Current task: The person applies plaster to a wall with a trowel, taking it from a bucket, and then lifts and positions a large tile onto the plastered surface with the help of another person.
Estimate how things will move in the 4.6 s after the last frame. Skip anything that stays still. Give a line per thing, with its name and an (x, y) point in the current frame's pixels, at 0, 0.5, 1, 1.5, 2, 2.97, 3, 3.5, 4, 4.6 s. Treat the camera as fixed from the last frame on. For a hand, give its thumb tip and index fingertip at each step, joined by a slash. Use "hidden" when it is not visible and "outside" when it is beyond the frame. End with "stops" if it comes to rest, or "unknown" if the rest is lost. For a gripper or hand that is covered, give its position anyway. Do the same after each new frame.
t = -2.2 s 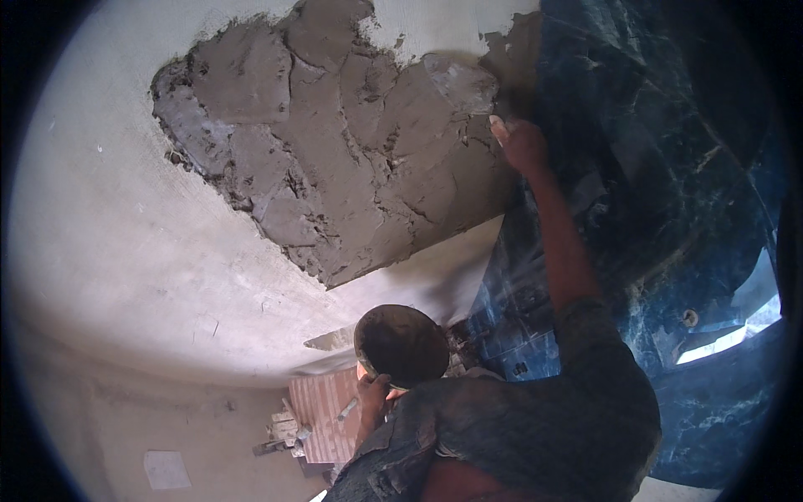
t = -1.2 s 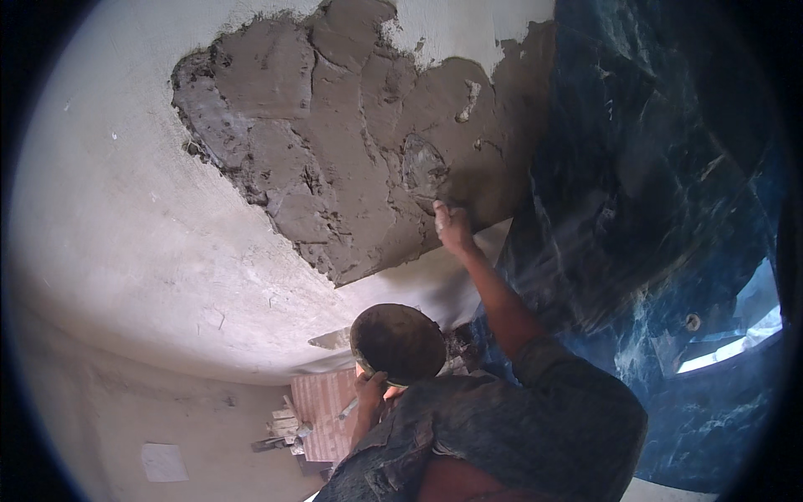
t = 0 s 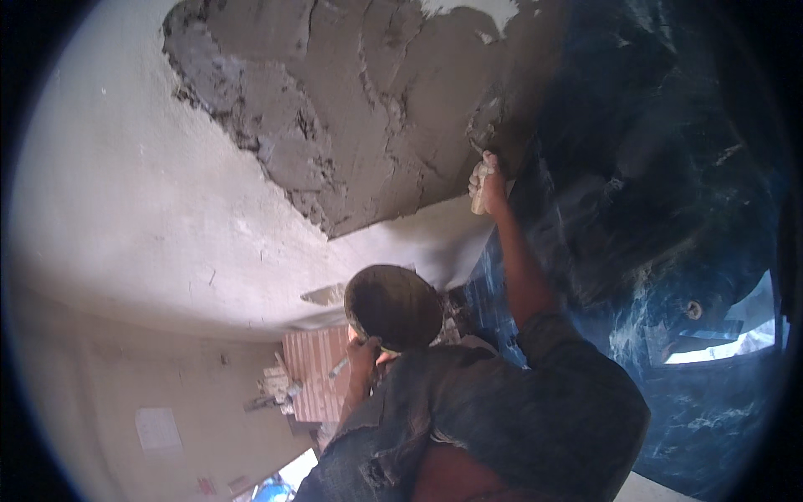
steel trowel with wooden handle: (482, 142) (422, 251) (425, 301) (426, 288) (418, 302) (441, 272) (442, 267) (512, 144) (482, 36) (508, 28)
left hand: (377, 338)/(377, 334) (378, 343)/(378, 338) (383, 342)/(381, 339) (389, 345)/(385, 340) (391, 347)/(388, 338) (380, 337)/(381, 330) (381, 336)/(382, 330) (385, 333)/(386, 326) (382, 331)/(382, 327) (378, 325)/(376, 321)
right hand: (488, 150)/(479, 171) (449, 276)/(452, 281) (461, 314)/(459, 303) (455, 268)/(451, 264) (444, 301)/(442, 296) (481, 306)/(477, 283) (482, 304)/(478, 280) (521, 206)/(524, 178) (481, 90)/(499, 78) (526, 80)/(539, 67)

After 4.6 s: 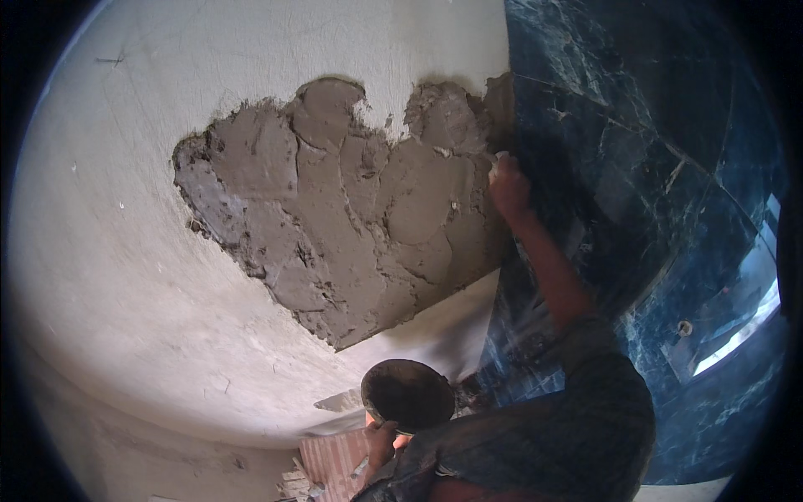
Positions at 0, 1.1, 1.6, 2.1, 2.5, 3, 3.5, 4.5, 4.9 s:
steel trowel with wooden handle: (467, 128) (428, 385) (462, 171) (478, 120) (464, 163) (439, 170) (394, 156) (473, 163) (404, 187)
right hand: (490, 174)/(500, 159) (459, 395)/(458, 384) (467, 233)/(477, 210) (488, 162)/(505, 151) (472, 190)/(473, 195) (447, 188)/(440, 199) (408, 204)/(420, 196) (474, 177)/(475, 187) (402, 213)/(401, 220)

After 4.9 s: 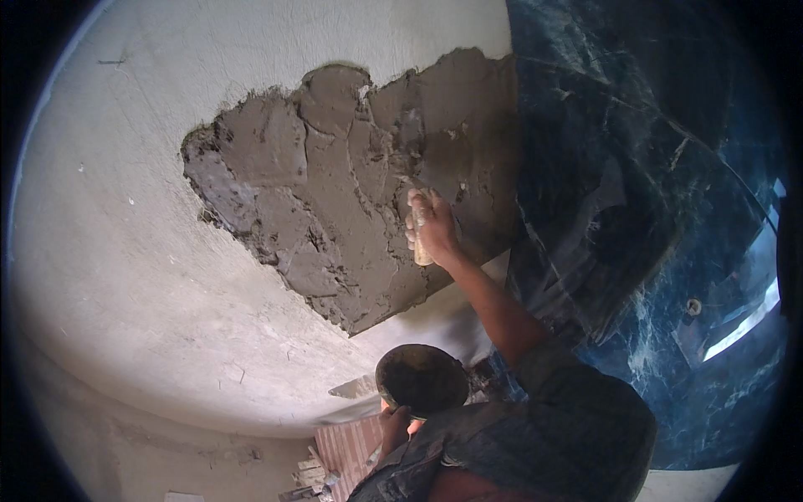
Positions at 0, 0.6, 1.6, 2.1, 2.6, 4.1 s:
steel trowel with wooden handle: (412, 169) (427, 146) (476, 190) (435, 261) (436, 378) (466, 426)
orange plaster bucket: (422, 382) (429, 376) (438, 378) (434, 388) (408, 404) (464, 406)
left hand: (407, 407)/(406, 405) (412, 404)/(413, 401) (416, 409)/(418, 407) (409, 417)/(411, 415) (385, 423)/(387, 423) (452, 424)/(447, 425)
right hand: (411, 195)/(410, 202) (450, 190)/(466, 179) (461, 218)/(459, 226) (434, 308)/(435, 307) (450, 413)/(459, 400) (481, 437)/(486, 442)

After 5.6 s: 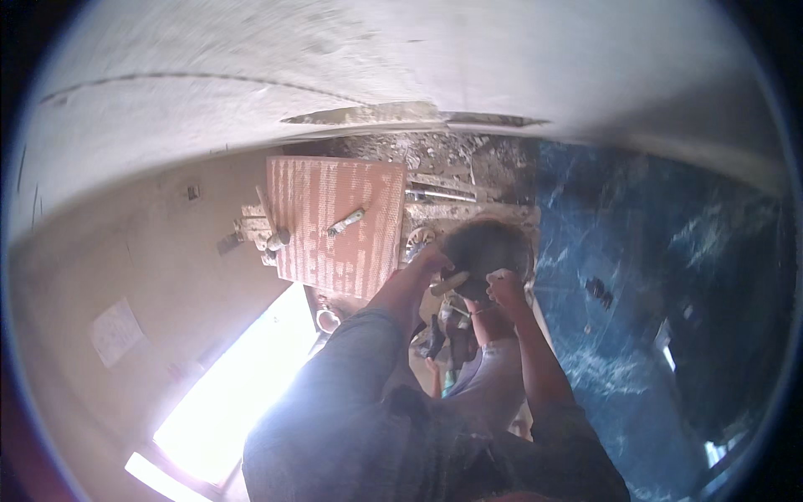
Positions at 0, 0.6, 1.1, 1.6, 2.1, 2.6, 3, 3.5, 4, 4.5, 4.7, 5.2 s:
large tile with terracotta back: (338, 225) (338, 225) (338, 225) (338, 225) (338, 225) (338, 225) (335, 227) (347, 218) (343, 230) (347, 235) (345, 239) (339, 243)
small plaster-stained hand tool: (345, 222) (345, 222) (345, 222) (345, 222) (346, 217) (267, 221) stops
thin guide string: hidden (388, 182) (390, 139) (394, 148) (421, 160) hidden hidden hidden hidden hidden hidden hidden
left hand: (454, 268)/(458, 260) (385, 224)/(373, 216) (365, 225)/(364, 209) (359, 222)/(356, 210) (349, 219)/(346, 210) (273, 221)/(266, 218) (279, 250)/(270, 255) (345, 292)/(359, 289) (336, 308)/(351, 313) (339, 317)/(356, 330) (341, 318)/(357, 333) (351, 328)/(364, 328)
right hand: (492, 276)/(491, 278) (402, 184)/(411, 173) (378, 142)/(398, 152) (378, 139)/(398, 155) (414, 163)/(422, 165) (416, 169)/(418, 156) (405, 171)/(412, 159) (407, 163)/(417, 158) (387, 166)/(401, 164) (363, 154)/(381, 153) (352, 152)/(370, 153) (337, 186)/(333, 158)

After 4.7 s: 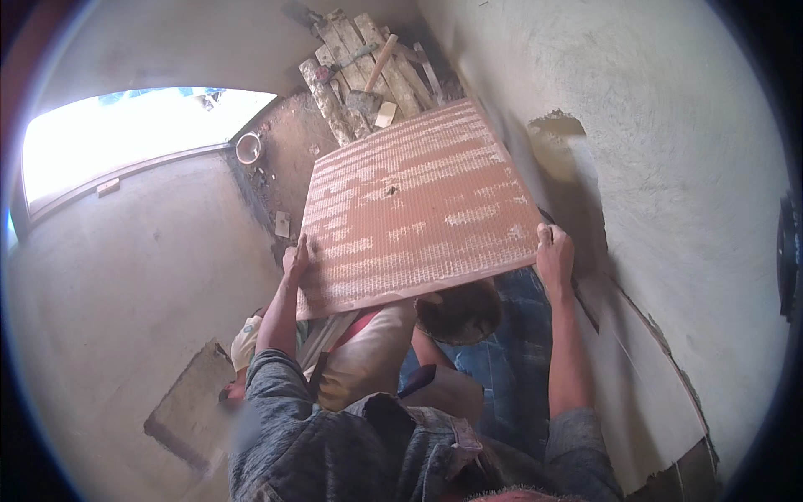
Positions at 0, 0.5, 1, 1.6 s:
large tile with terracotta back: (412, 210) (410, 214) (400, 209) (353, 213)
left hand: (304, 235)/(297, 253) (300, 248)/(309, 258) (282, 235)/(289, 245) (207, 226)/(221, 230)
right hand: (544, 225)/(543, 239) (524, 259)/(545, 224) (503, 252)/(492, 235) (429, 282)/(425, 263)

